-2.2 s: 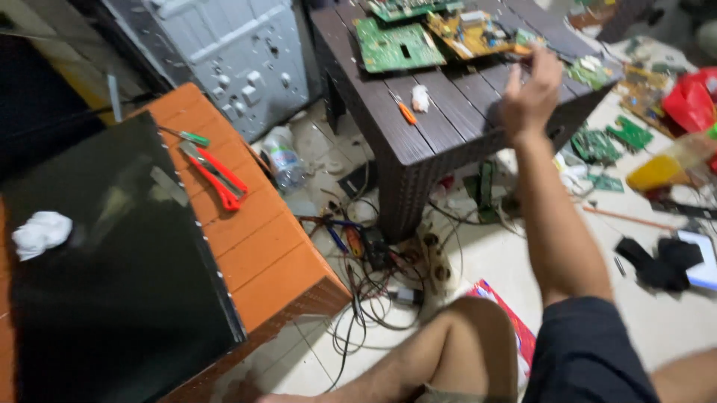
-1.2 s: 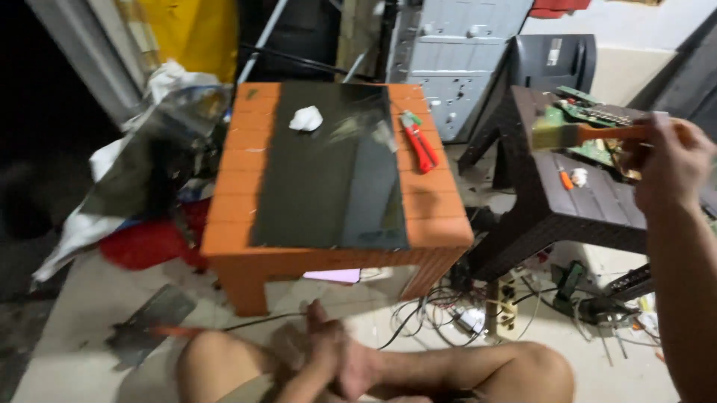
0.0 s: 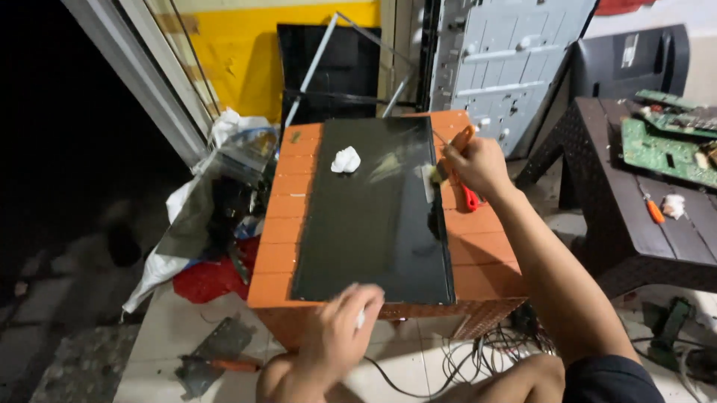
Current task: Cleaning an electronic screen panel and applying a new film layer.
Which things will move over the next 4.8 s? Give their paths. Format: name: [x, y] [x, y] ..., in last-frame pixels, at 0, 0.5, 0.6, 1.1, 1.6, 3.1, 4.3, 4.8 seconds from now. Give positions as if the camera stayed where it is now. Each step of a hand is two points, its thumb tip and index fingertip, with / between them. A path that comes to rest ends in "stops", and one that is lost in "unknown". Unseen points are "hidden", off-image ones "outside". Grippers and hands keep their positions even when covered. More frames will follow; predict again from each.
orange-handled paintbrush: [451, 153] [473, 144] [472, 149] [452, 147] [388, 195] [363, 231] [396, 215] [396, 215]
loose silver cutter blade: [361, 318] [381, 215] [378, 216] [339, 236] [308, 264] [324, 259] stops
red utility knife: [469, 195] [469, 195] [469, 195] [469, 195] [469, 195] [469, 195] [465, 164] [394, 246]
small white tissue wad: hidden hidden hidden [321, 270] [276, 302] [305, 268] [300, 262] [298, 265]
left hand: [377, 305]/[382, 299] [443, 208]/[430, 196] [438, 211]/[425, 201] [329, 266]/[331, 260] [283, 289]/[288, 286] [309, 269]/[306, 264] stops
right hand: [449, 149]/[458, 163] [473, 139]/[467, 148] [473, 141]/[468, 149] [459, 141]/[456, 147] [386, 167]/[386, 187] [347, 255]/[352, 241] [465, 180]/[467, 163] [404, 251]/[388, 239]

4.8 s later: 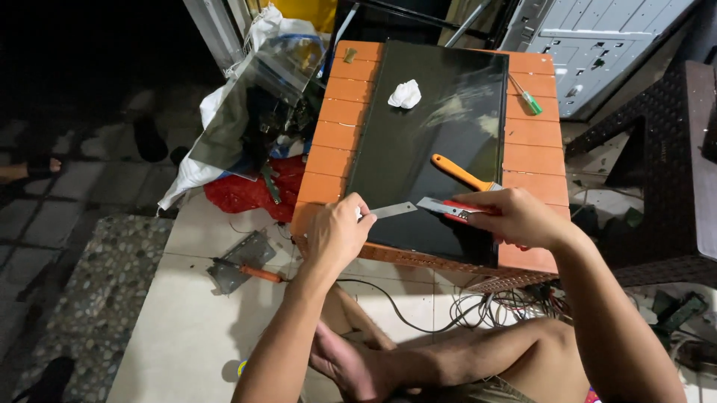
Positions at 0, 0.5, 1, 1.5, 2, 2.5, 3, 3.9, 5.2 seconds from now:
loose silver cutter blade: [391, 210] [392, 212] [383, 166] [375, 121] [408, 64] hidden hidden [414, 67] [418, 72]
red utility knife: [468, 212] [466, 219] [527, 164] [532, 154] stops
large crumpled white tissue: [404, 95] [404, 95] [404, 95] [401, 100] [454, 52] [418, 62] [422, 77] [437, 74] [443, 52]
small white tissue wad: [358, 214] [362, 212] [351, 197] [337, 136] [384, 76] [398, 87] [401, 89] [385, 75] [385, 70]
left hand: [371, 218]/[365, 217] [373, 218]/[373, 210] [365, 203]/[358, 206] [353, 137]/[350, 138] [392, 74]/[388, 75] [405, 82]/[399, 81] [402, 84]/[397, 83] [414, 75]/[407, 76] [413, 66]/[405, 72]
right hand: [477, 219]/[459, 202] [470, 221]/[452, 205] [530, 152]/[542, 140] [407, 106]/[403, 93] [449, 57]/[461, 40] [424, 75]/[420, 61] [419, 93]/[418, 71] [427, 84]/[435, 76] [437, 59]/[441, 51]

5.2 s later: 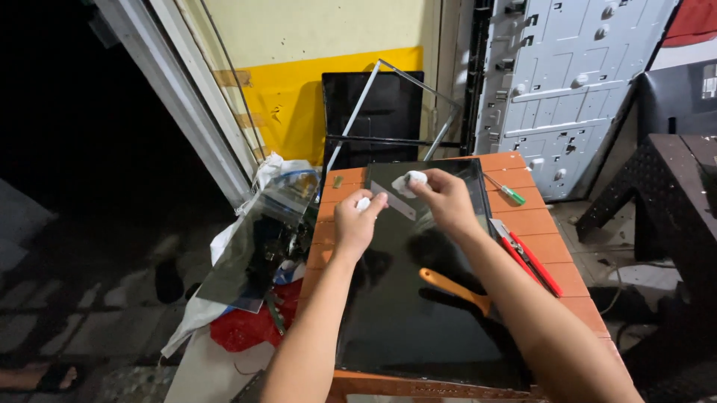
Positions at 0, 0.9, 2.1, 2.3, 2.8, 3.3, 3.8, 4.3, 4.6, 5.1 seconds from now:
orange-handled paintbrush: [470, 297] [470, 297] [470, 297] [470, 297] [470, 297] [470, 297] [470, 297] [470, 297] [470, 297] [448, 322]
loose silver cutter blade: [393, 200] [390, 205] [404, 201] [409, 201] [391, 186] [393, 186] [413, 205] [396, 190] [360, 184] [345, 181]
large crumpled white tissue: [410, 182] [398, 200] [406, 183] [414, 181] [429, 176] [403, 195] [411, 183] [460, 151] [529, 188] [526, 228]
small white tissue wad: [363, 204] [362, 204] [394, 219] [398, 223] [381, 215] [386, 214] [398, 227] [385, 219] [358, 209] [349, 205]
left hand: [387, 197]/[382, 202] [385, 198]/[380, 202] [405, 217]/[404, 218] [409, 222]/[406, 222] [399, 211]/[397, 215] [401, 212]/[399, 216] [411, 226]/[406, 225] [396, 218]/[395, 218] [369, 202]/[365, 206] [355, 201]/[354, 205]
right hand: [407, 188]/[410, 180] [398, 201]/[396, 203] [405, 188]/[409, 190] [413, 181]/[417, 185] [429, 179]/[435, 179] [400, 203]/[403, 202] [410, 187]/[411, 190] [458, 149]/[460, 151] [519, 194]/[537, 178] [482, 318]/[483, 302]

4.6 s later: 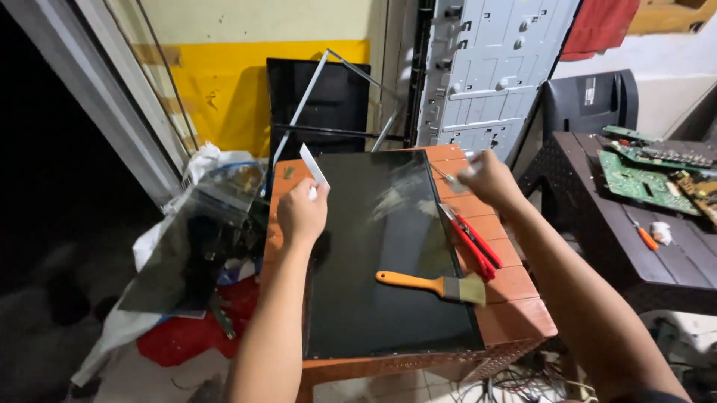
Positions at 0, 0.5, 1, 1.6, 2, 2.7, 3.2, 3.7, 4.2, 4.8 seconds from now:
orange-handled paintbrush: [431, 284] [418, 287] [401, 312] [402, 212] [380, 237] [375, 132] [326, 134] [367, 148] [427, 176] [431, 216]
loose silver cutter blade: [314, 167] [299, 163] [288, 162] [284, 159] [279, 162] [248, 175] [250, 175] [257, 178] [256, 180] [265, 177]
large crumpled white tissue: [466, 172] [487, 204] stops
small white tissue wad: [313, 193] [303, 189] [296, 188] [294, 188] [288, 189] [263, 196] [266, 194] [271, 197] [271, 200] [277, 197]
left hand: [324, 185]/[319, 190] [309, 183]/[308, 189] [300, 180]/[299, 186] [298, 179]/[297, 184] [292, 178]/[292, 183] [267, 180]/[268, 184] [270, 179]/[271, 183] [278, 182]/[277, 186] [276, 184]/[279, 189] [287, 190]/[285, 190]
right hand: [456, 178]/[470, 165] [435, 287]/[435, 273] [408, 324]/[413, 301] [408, 208]/[411, 200] [389, 237]/[381, 233] [369, 143]/[368, 137] [331, 143]/[328, 137] [373, 156]/[373, 153] [444, 176]/[431, 182] [425, 225]/[429, 227]

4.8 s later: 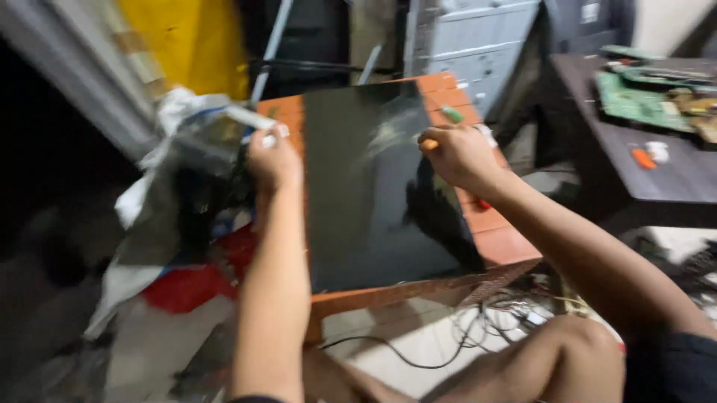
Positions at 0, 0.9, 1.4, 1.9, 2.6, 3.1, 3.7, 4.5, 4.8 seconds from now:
orange-handled paintbrush: [431, 149] [528, 262] [339, 192] [480, 144] [472, 143] [472, 143] [472, 143] [461, 156] [475, 151]
loose silver cutter blade: [253, 119] [270, 116] [259, 120] [300, 110] [369, 115] [388, 135] [441, 109] [458, 116] [462, 120]
small white tissue wad: [269, 141] [284, 137] [275, 139] [304, 136] [362, 149] [364, 147] [303, 144] stops
left hand: [278, 132]/[276, 133] [286, 126]/[292, 133] [281, 126]/[283, 130] [319, 126]/[318, 130] [370, 134]/[363, 140] [379, 133]/[367, 141] [313, 133]/[306, 141] stops
right hand: [425, 161]/[429, 162] [515, 283]/[505, 257] [348, 209]/[335, 201] [470, 152]/[471, 140] [370, 131]/[372, 121] [401, 118]/[402, 124] [444, 113]/[448, 123] [464, 125]/[470, 137] [468, 125]/[474, 138]

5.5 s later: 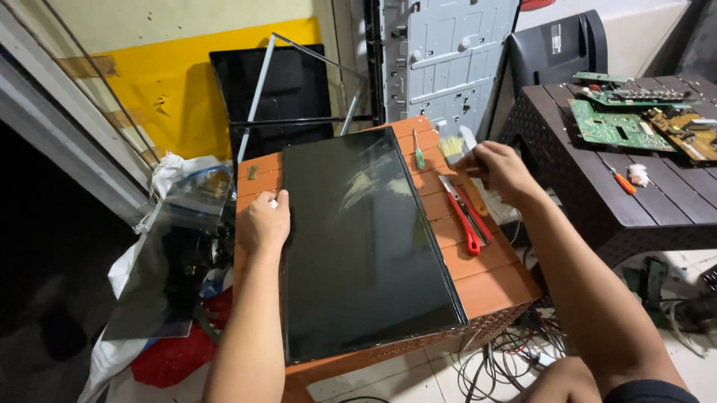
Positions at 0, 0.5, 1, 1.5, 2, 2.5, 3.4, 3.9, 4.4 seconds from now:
loose silver cutter blade: [468, 140] [449, 163] [402, 156] [404, 158] [402, 156] [399, 158] stops
right hand: [473, 149]/[471, 158] [452, 167]/[453, 180] [400, 156]/[408, 160] [409, 166]/[410, 161] [404, 162]/[404, 151] [399, 163]/[398, 153] [405, 161]/[403, 153] stops

